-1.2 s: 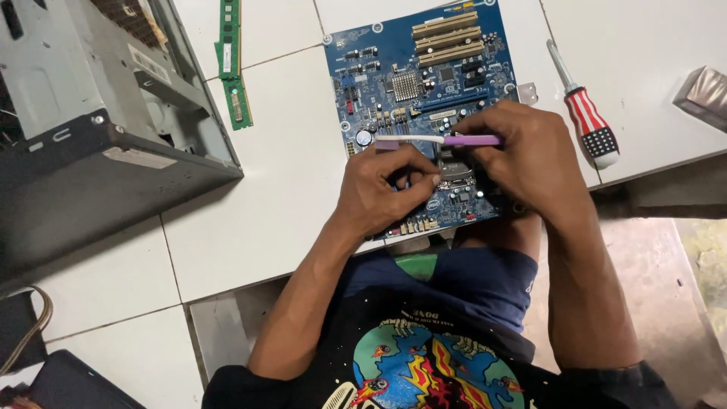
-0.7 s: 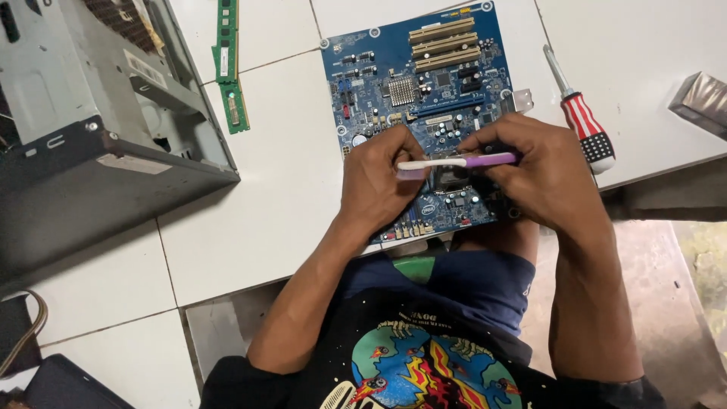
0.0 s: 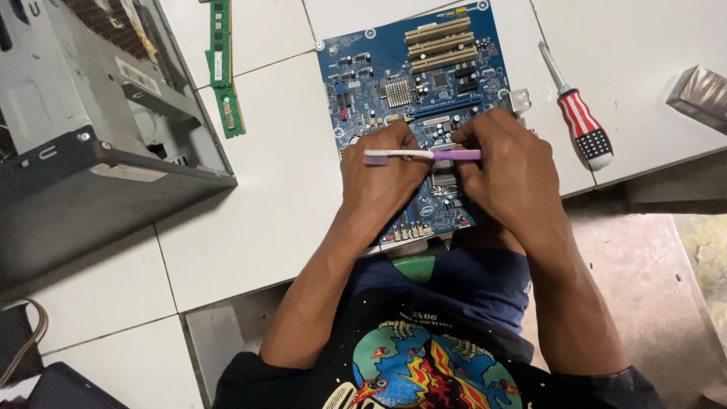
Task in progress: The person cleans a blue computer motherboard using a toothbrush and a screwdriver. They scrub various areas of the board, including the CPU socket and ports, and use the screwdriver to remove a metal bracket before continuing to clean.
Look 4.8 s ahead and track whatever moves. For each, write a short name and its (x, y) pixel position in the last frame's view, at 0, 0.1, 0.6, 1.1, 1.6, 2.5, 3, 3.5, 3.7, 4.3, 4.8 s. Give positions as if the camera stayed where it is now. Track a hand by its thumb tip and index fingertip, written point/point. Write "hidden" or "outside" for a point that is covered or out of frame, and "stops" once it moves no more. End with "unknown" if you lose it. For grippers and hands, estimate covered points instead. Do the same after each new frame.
purple and white toothbrush: (423, 155) (424, 152) (425, 159) (422, 157) (425, 163) (433, 162) (425, 157) (469, 235) (480, 270) (467, 267) (432, 250)
left hand: (422, 154)/(410, 158) (423, 153)/(410, 158) (429, 165)/(417, 163) (423, 159)/(410, 162) (432, 166)/(412, 168) (453, 201)/(443, 202) (449, 202)/(444, 203) (424, 174)/(422, 176) (427, 175)/(425, 173) (400, 194)/(393, 174) (414, 250)/(383, 167)
right hand: (459, 156)/(459, 140) (458, 159)/(462, 138) (457, 152)/(456, 147) (453, 148)/(462, 140) (455, 148)/(459, 142) (455, 156)/(460, 150) (461, 167)/(465, 146) (475, 222)/(481, 209) (479, 241)/(493, 211) (493, 303)/(484, 270) (457, 298)/(437, 267)

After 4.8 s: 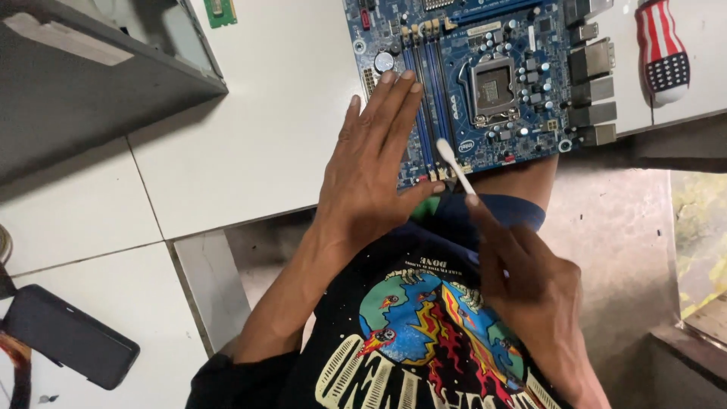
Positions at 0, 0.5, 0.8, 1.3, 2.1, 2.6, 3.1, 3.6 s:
purple and white toothbrush: (469, 190) (494, 175) (494, 113) (480, 99) (499, 152) (514, 163) (500, 129) (501, 71)
blue computer motherboard: (457, 36) (461, 42) (462, 43) (470, 44) (463, 44) stops
left hand: (446, 190)/(415, 91) (443, 185)/(393, 82) stops
right hand: (496, 241)/(478, 208) (543, 217)/(503, 173) (572, 140)/(518, 105) (553, 80)/(498, 72) (555, 168)/(514, 148) (571, 181)/(529, 159) (550, 153)/(519, 121) (552, 108)/(505, 81)

